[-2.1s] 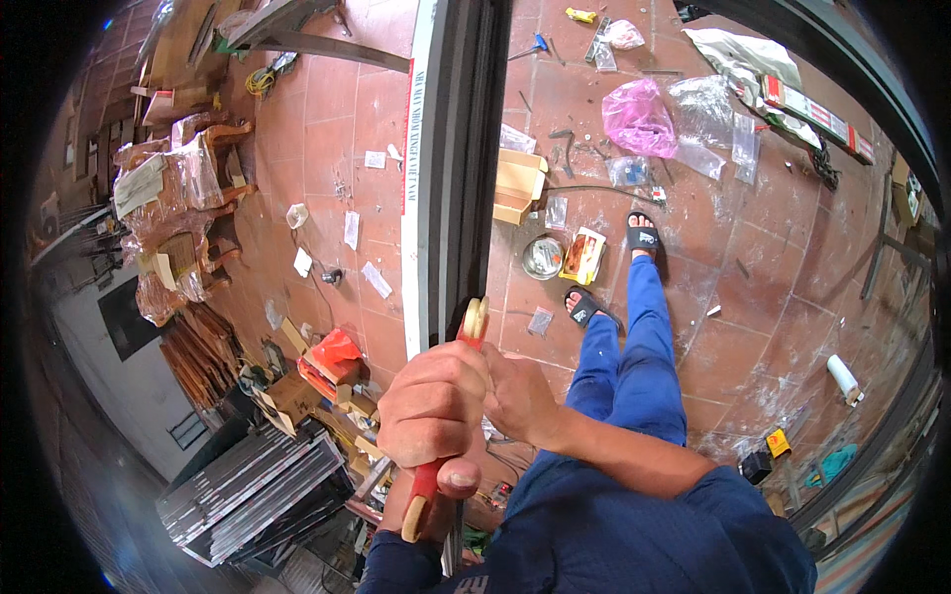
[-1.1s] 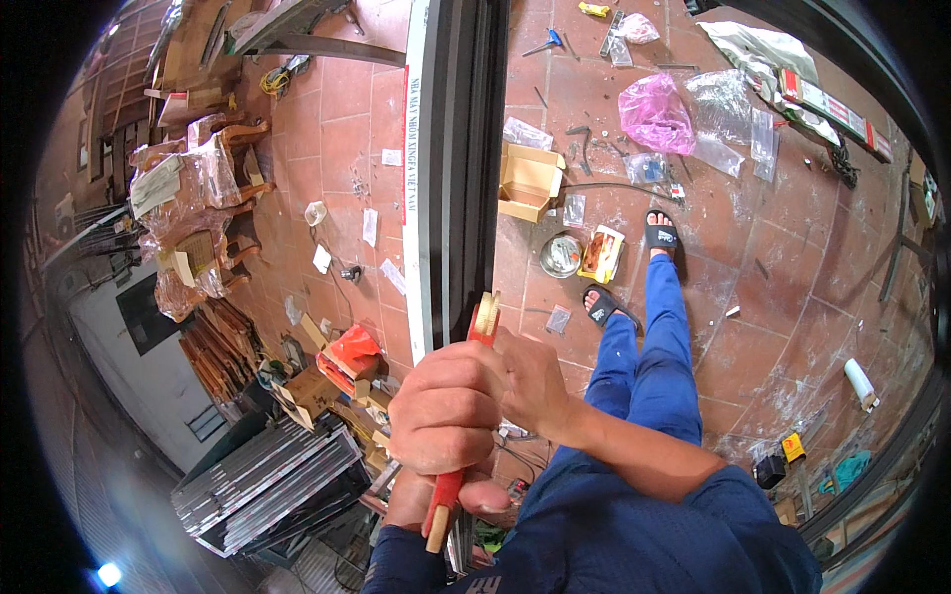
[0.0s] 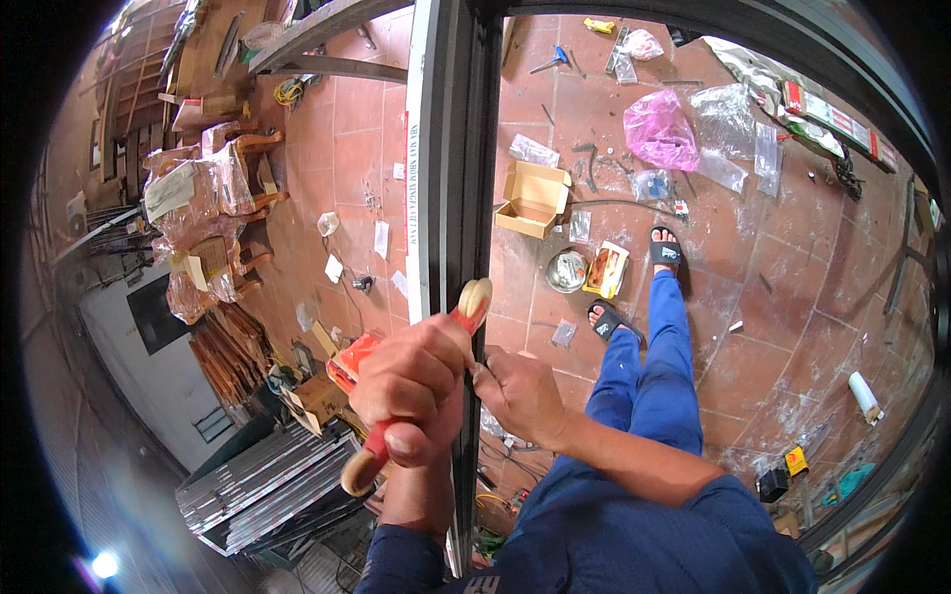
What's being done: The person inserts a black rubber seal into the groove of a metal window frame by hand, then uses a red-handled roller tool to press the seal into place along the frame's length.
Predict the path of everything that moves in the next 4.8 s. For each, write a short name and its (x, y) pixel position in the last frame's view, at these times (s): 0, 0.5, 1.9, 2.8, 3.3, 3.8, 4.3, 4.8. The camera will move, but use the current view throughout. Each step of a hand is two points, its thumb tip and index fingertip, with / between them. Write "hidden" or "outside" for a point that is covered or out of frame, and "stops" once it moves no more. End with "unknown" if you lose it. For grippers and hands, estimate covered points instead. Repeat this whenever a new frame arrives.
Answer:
red-handled roller tool with cream wheels: (418, 385) (413, 344) (365, 19) (365, 239) (388, 357) (405, 379) (409, 392) (380, 394)
left hand: (399, 448)/(436, 409) (396, 397)/(431, 365) outside/(375, 21) (340, 180)/(379, 241) (385, 325)/(404, 344) (389, 361)/(414, 372) (390, 404)/(422, 400) (342, 392)/(399, 388)
right hand: (473, 370)/(478, 362) (472, 372)/(476, 363) (470, 374)/(476, 367) (472, 367)/(478, 360) (474, 359)/(482, 354) (469, 346)/(480, 354) (469, 349)/(484, 359) (482, 351)/(480, 339)

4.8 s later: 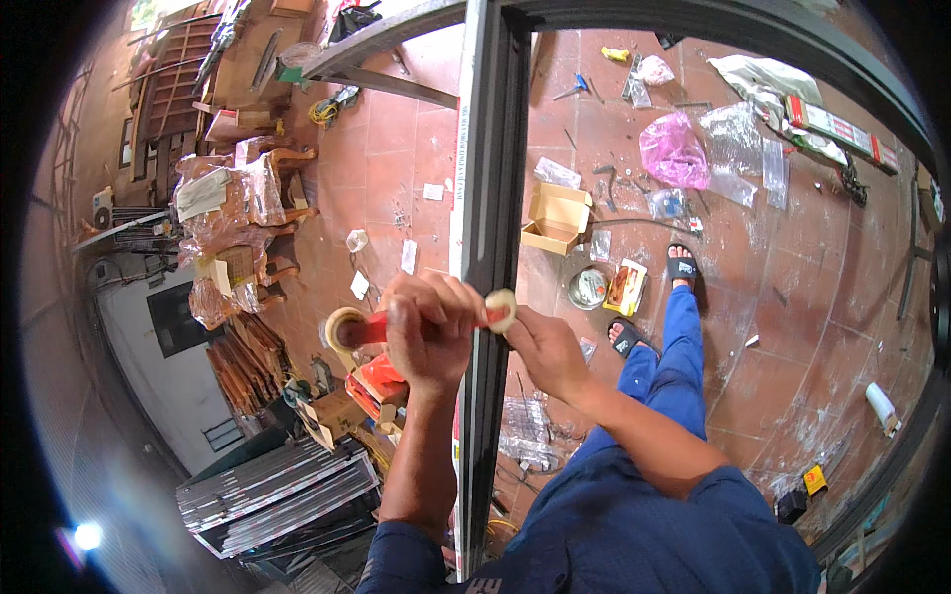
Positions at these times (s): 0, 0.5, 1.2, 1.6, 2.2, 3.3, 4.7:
red-handled roller tool with cream wheels: (421, 321) (495, 349) (423, 421) (423, 331) (438, 296) (436, 200) (435, 323)
left hand: (388, 309)/(437, 323) (508, 341)/(502, 316) (461, 433)/(463, 396) (382, 342)/(443, 333) (428, 265)/(451, 299) (424, 137)/(452, 188) (412, 298)/(454, 323)
right hand: (511, 323)/(509, 315) (509, 415)/(521, 342) (537, 325)/(531, 312) (506, 305)/(506, 307) (503, 310)/(503, 306) (505, 300)/(502, 290) (498, 341)/(507, 349)

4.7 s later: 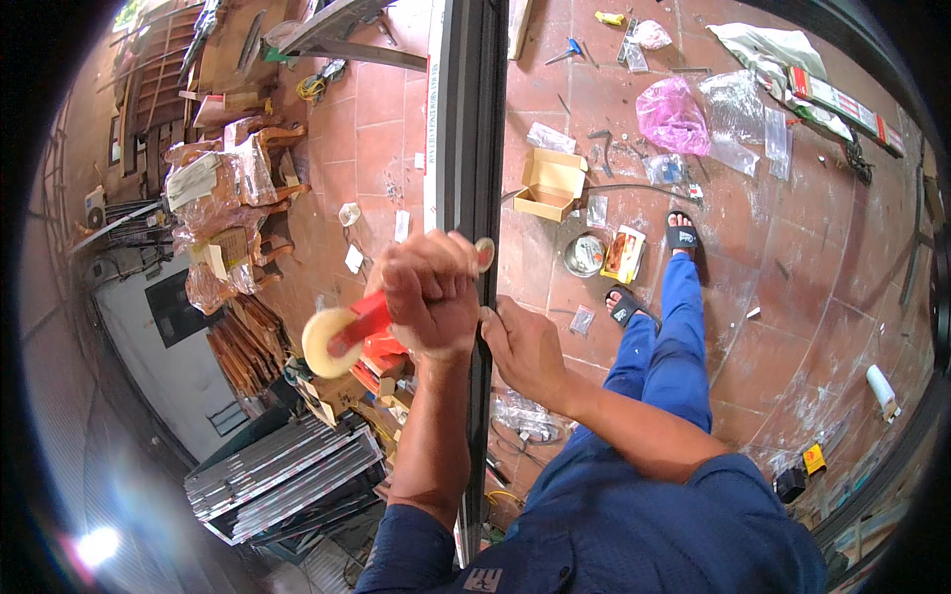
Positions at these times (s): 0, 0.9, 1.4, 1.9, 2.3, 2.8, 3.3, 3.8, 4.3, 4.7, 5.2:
red-handled roller tool with cream wheels: (407, 297) (411, 349) (406, 338) (407, 352) (413, 381) (407, 362) (413, 385) (405, 353) (412, 390) (421, 427) (417, 424)
left hand: (379, 271)/(429, 296) (353, 358)/(413, 347) (356, 326)/(408, 333) (354, 342)/(406, 350) (356, 375)/(416, 373) (356, 354)/(413, 359) (348, 384)/(407, 387) (345, 333)/(401, 351) (368, 369)/(408, 387) (385, 414)/(419, 418) (387, 425)/(421, 427)
right hand: (484, 313)/(494, 321) (487, 322)/(490, 318) (484, 324)/(489, 324) (486, 328)/(485, 328) (486, 318)/(494, 333) (482, 341)/(486, 337) (481, 345)/(487, 345) (479, 346)/(485, 344) (481, 372)/(482, 362) (480, 390)/(485, 385) (480, 412)/(479, 402)

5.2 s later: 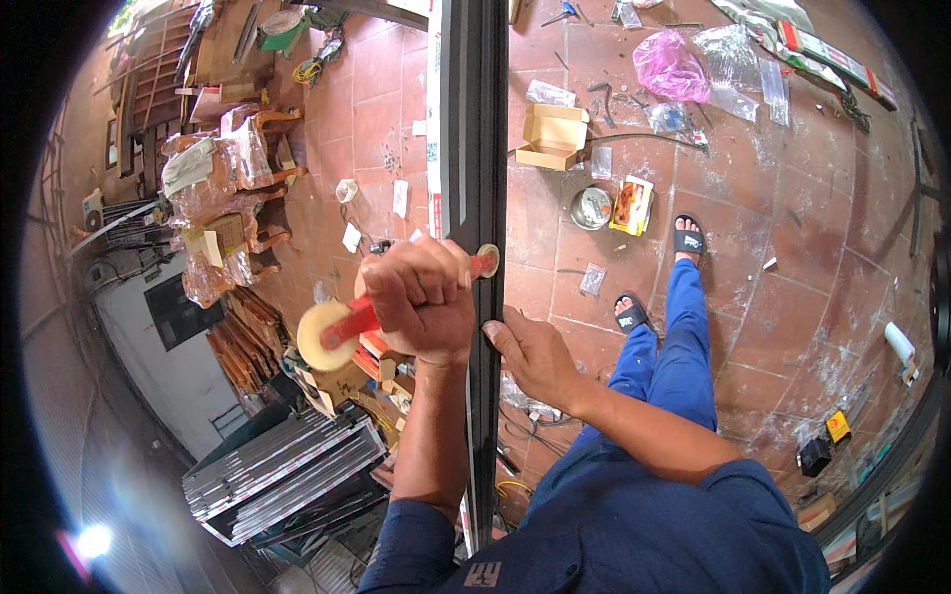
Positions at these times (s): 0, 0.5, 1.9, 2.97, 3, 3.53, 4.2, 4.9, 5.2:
red-handled roller tool with cream wheels: (406, 298) (403, 305) outside outside outside outside (410, 246) (409, 323) (407, 316)
left hand: (362, 291)/(412, 312) (339, 293)/(404, 311) outside unknown
right hand: (490, 327)/(487, 321) (490, 328)/(484, 318) (500, 199)/(497, 192) outside/(496, 11) outside/(495, 9) (498, 14)/(504, 41) (499, 296)/(509, 303) (494, 305)/(498, 309) (491, 307)/(496, 310)

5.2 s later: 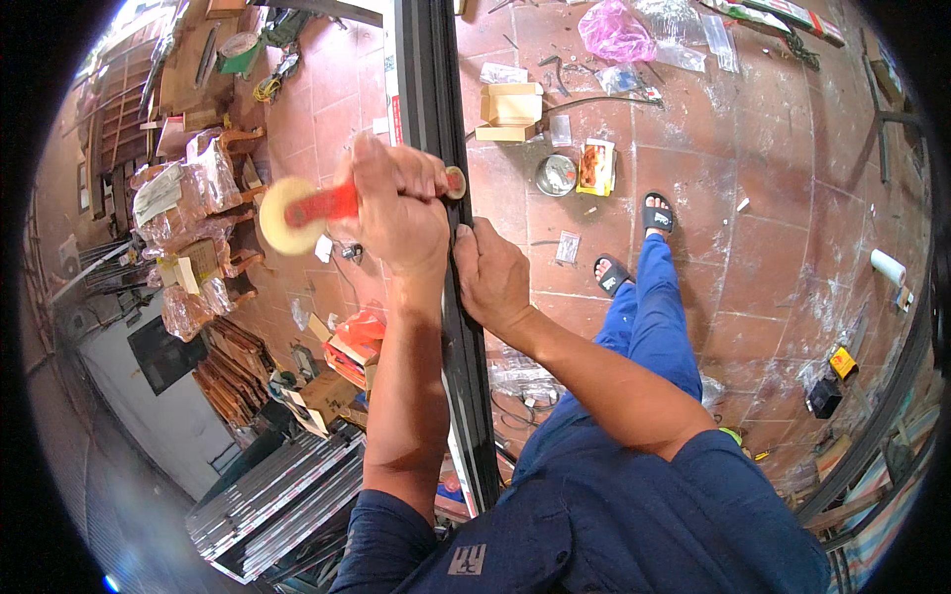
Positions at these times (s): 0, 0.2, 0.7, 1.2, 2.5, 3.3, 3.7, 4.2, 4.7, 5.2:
red-handled roller tool with cream wheels: (369, 199) (380, 239) (371, 221) (378, 262) (384, 297) (404, 331) (409, 362) (412, 370) (408, 351) (408, 336)
left hand: (357, 147)/(400, 195) (366, 170)/(401, 219) (357, 180)/(391, 210) (315, 238)/(373, 258) (327, 276)/(385, 297) (362, 329)/(411, 335) (366, 350)/(410, 359) (378, 366)/(417, 371) (367, 349)/(411, 351) (364, 339)/(413, 334)
right hand: (462, 228)/(468, 237) (458, 231)/(467, 239) (464, 246)/(465, 246) (471, 293)/(474, 296) (470, 294)/(474, 299) (472, 303)/(483, 315) (475, 329)/(484, 334) (478, 343)/(490, 347) stops

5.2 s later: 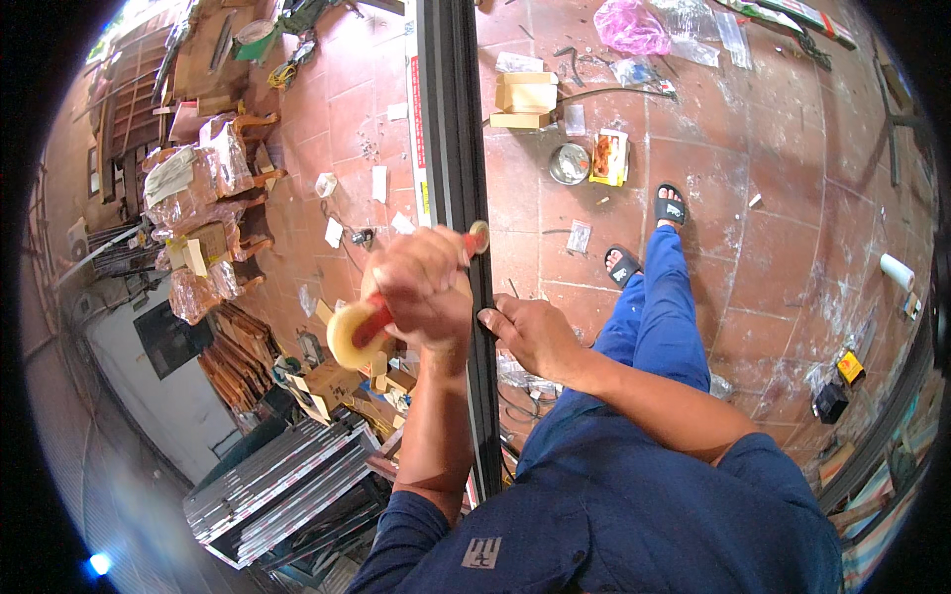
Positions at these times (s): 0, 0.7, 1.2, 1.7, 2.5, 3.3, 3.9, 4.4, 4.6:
red-handled roller tool with cream wheels: (415, 287) (395, 216) (397, 179) (389, 117) outside outside (505, 137) (636, 281) (621, 288)
left hand: (368, 284)/(420, 289) (335, 196)/(393, 222) (335, 144)/(394, 179) (330, 82)/(388, 116) outside outside (532, 87)/(531, 121) (639, 268)/(635, 278) (626, 280)/(605, 272)
right hand: (484, 313)/(499, 320) (482, 253)/(500, 264) (481, 257)/(498, 266) (480, 265)/(498, 268) (475, 101)/(500, 126) outside outside outside (511, 50)/(523, 74)

